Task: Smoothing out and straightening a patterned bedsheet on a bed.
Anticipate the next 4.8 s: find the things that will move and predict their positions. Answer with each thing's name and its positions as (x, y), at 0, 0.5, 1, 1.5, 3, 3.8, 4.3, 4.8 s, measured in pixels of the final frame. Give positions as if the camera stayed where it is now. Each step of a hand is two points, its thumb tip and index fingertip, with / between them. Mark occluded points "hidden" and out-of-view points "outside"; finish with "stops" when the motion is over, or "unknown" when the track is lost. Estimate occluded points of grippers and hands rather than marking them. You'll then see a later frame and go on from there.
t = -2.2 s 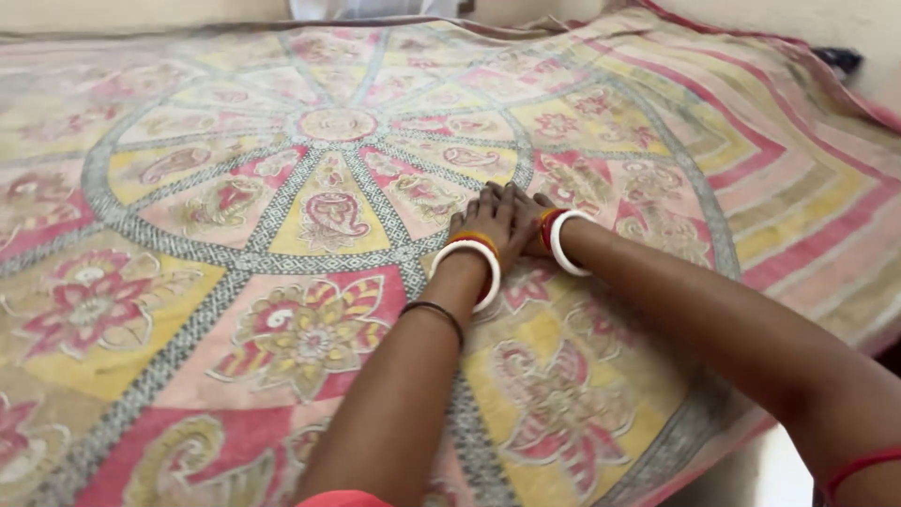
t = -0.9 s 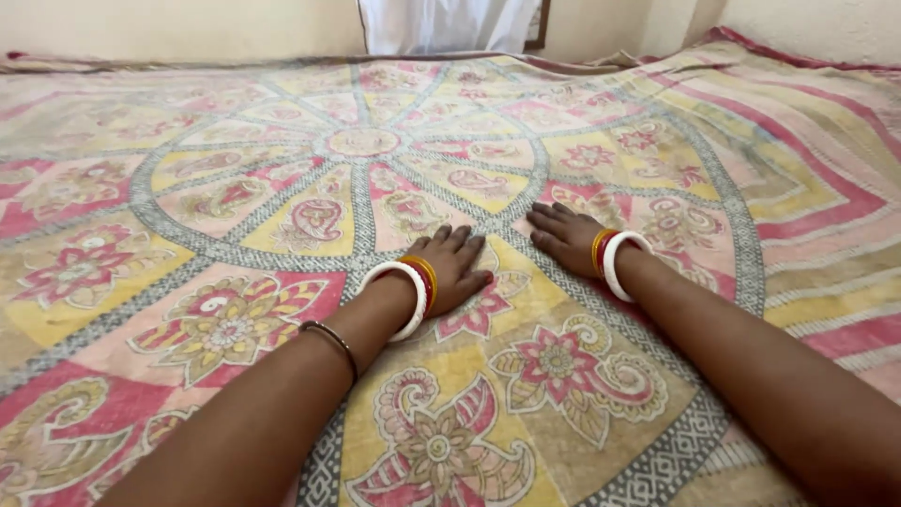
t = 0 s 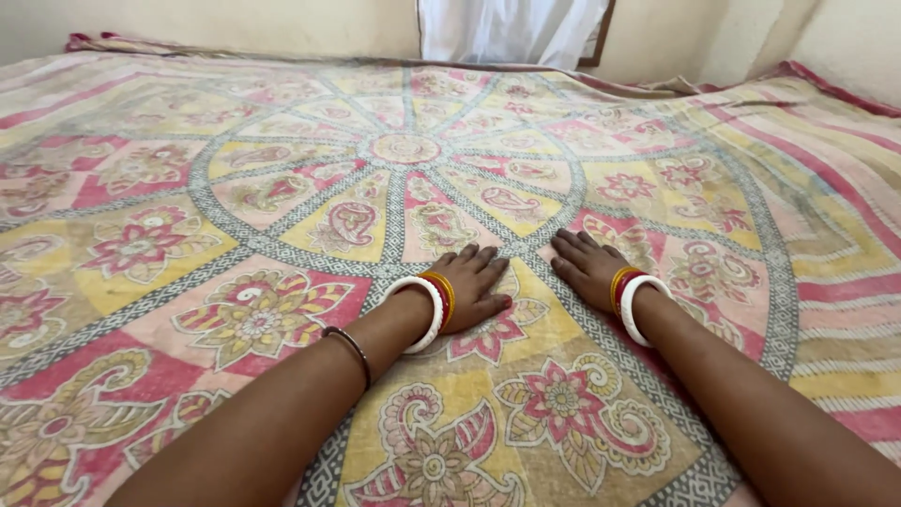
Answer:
pink and yellow patterned bedsheet: (404, 149) (404, 151) (388, 155) (414, 157) (449, 185) (456, 172) (443, 178) (472, 182)
left hand: (509, 300)/(504, 256) (481, 295)/(454, 241) (470, 286)/(436, 239) (485, 292)/(452, 245) (609, 320)/(569, 269) (611, 325)/(572, 273) (616, 328)/(565, 275) (620, 328)/(572, 276)
right hand: (554, 263)/(554, 237) (631, 278)/(622, 258) (545, 278)/(542, 250) (627, 280)/(620, 261) (588, 299)/(567, 270) (633, 308)/(608, 279) (726, 323)/(714, 302) (812, 321)/(819, 292)

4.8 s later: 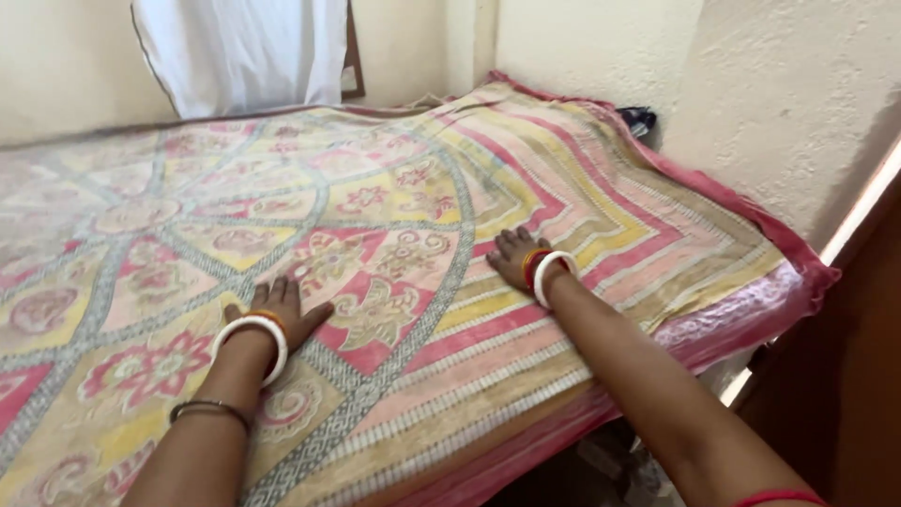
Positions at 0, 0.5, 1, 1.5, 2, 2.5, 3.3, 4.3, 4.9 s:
pink and yellow patterned bedsheet: (135, 215) (186, 207) (229, 205) (306, 194) (226, 211) (228, 185) (337, 171) (283, 172) (215, 187)
left hand: (333, 310)/(293, 278) (319, 316)/(287, 279) (437, 291)/(410, 257) (436, 297)/(410, 268) (477, 303)/(466, 274) (491, 332)/(447, 290) (723, 305)/(702, 287) (737, 317)/(730, 312) (486, 236)/(457, 217)
right hand: (490, 259)/(499, 236) (497, 266)/(501, 238) (564, 252)/(555, 231) (578, 251)/(567, 228) (549, 256)/(545, 234) (569, 258)/(562, 233) (696, 244)/(686, 228) (750, 226)/(763, 218) (521, 218)/(514, 191)

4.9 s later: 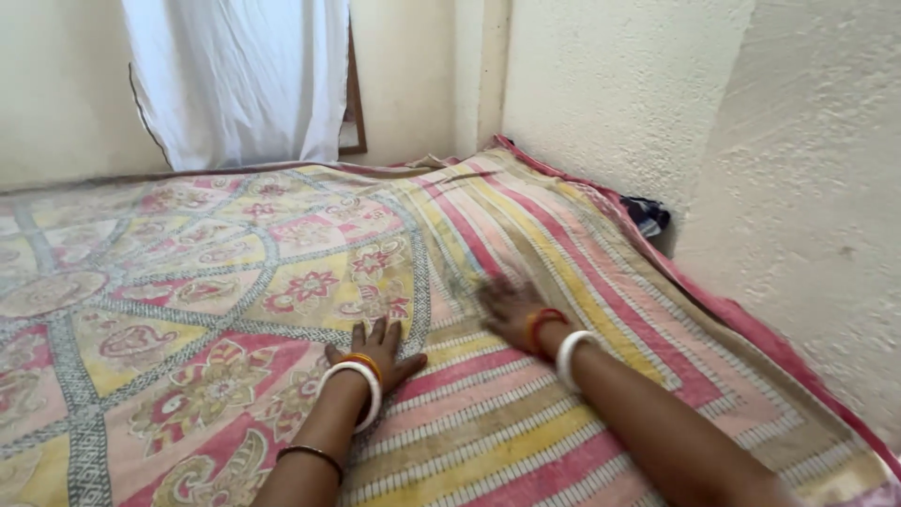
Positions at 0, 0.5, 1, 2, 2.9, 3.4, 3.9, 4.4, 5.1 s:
pink and yellow patterned bedsheet: (49, 293) (55, 276) (40, 273) outside outside outside outside outside outside
left hand: (424, 357)/(397, 323) (416, 346)/(388, 313) (315, 326)/(286, 306) (70, 426)/(33, 392) (24, 449)/(3, 411) outside outside outside outside
right hand: (482, 325)/(478, 288) (523, 250)/(541, 232) (366, 289)/(380, 267) (323, 315)/(328, 294) (319, 330)/(312, 316) outside (241, 322)/(242, 308) (16, 411)/(39, 381) (245, 370)/(254, 340)

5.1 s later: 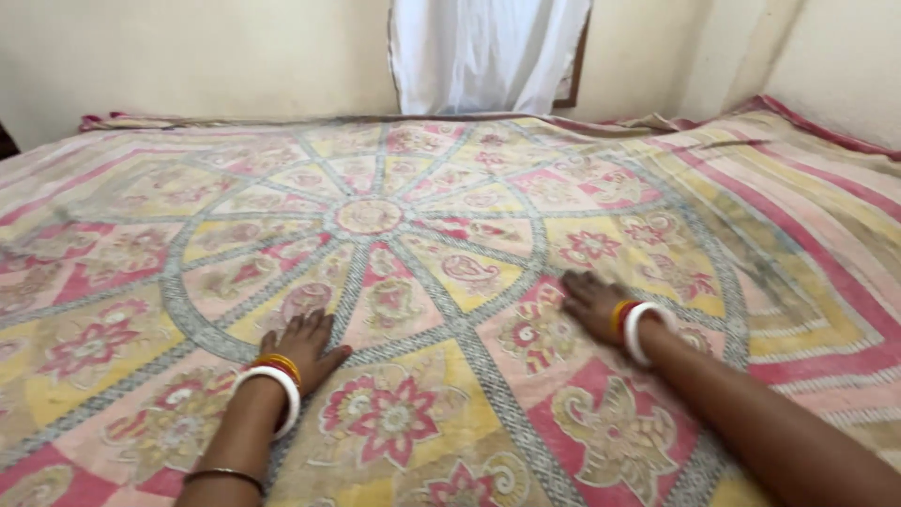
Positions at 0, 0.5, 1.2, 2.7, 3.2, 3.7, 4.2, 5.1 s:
pink and yellow patterned bedsheet: (367, 215) (392, 221) (386, 227) (313, 211) (328, 214) (303, 206) (293, 207) (338, 203)
left hand: (350, 352)/(329, 313) (565, 401)/(539, 337) (442, 358)/(403, 323) (131, 353)/(93, 329) (121, 344)/(92, 331) (83, 359)/(45, 352) (63, 306)/(54, 294) (101, 322)/(79, 298)
right hand: (565, 309)/(561, 283) (574, 384)/(555, 338) (514, 364)/(508, 349) (375, 260)/(392, 246) (183, 347)/(189, 324) (293, 283)/(318, 258) (89, 329)/(101, 279) (219, 296)/(225, 268)

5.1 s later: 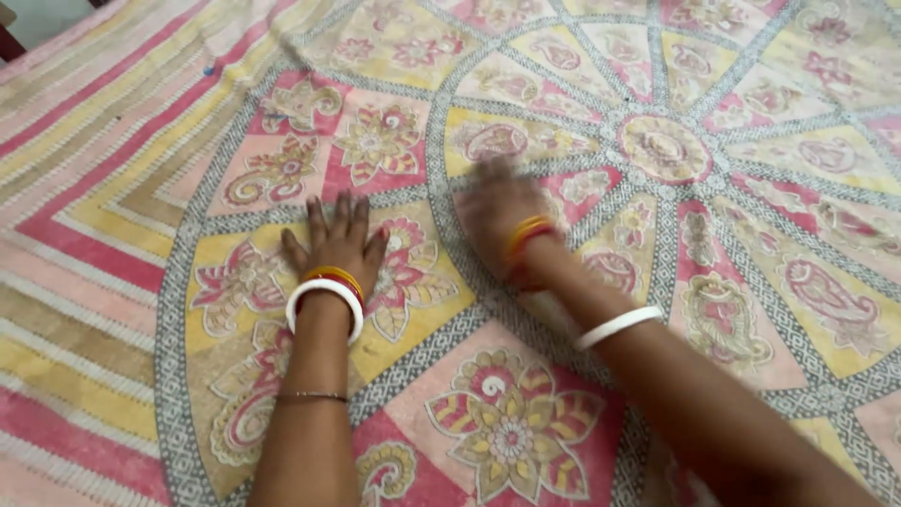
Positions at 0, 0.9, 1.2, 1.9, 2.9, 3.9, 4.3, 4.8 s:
pink and yellow patterned bedsheet: (663, 148) (681, 159) (687, 158) (714, 158) (706, 153) (704, 150) (698, 153) (735, 158)
left hand: (381, 230)/(356, 193) (373, 249)/(358, 209) (379, 251)/(362, 210) (829, 315)/(788, 259) (676, 224)/(625, 199) (611, 228)/(571, 192) (600, 227)/(560, 188) outside/(871, 283)
right hand: (469, 214)/(474, 179) (518, 252)/(533, 207) (688, 268)/(709, 235) (760, 324)/(772, 270) (783, 205)/(803, 184) (710, 219)/(716, 183) outside outside

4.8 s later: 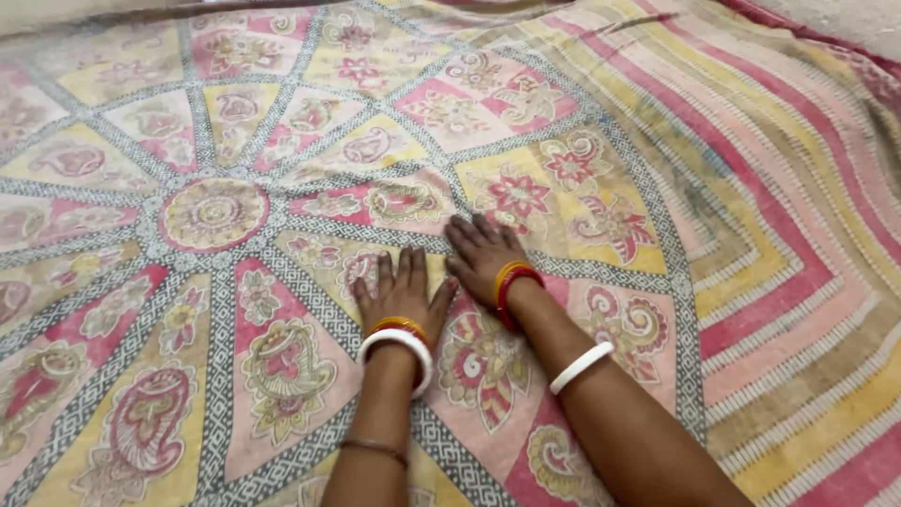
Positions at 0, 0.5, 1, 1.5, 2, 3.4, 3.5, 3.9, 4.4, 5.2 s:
pink and yellow patterned bedsheet: (214, 214) (228, 215) (235, 210) (246, 207) (224, 214) (198, 228) (201, 232) (178, 245) (146, 245) (158, 237)
left hand: (449, 281)/(411, 248) (416, 275)/(391, 244) (384, 275)/(358, 245) (430, 268)/(399, 239) (282, 330)/(239, 300) (18, 445)/outside outside (83, 430)/(41, 384) outside outside
right hand: (448, 261)/(449, 224) (487, 223)/(499, 204) (497, 223)/(503, 193) (420, 290)/(411, 249) (469, 232)/(484, 199) (163, 356)/(174, 305) (169, 363)/(179, 311) (117, 456)/(92, 408) (112, 430)/(98, 372) outside

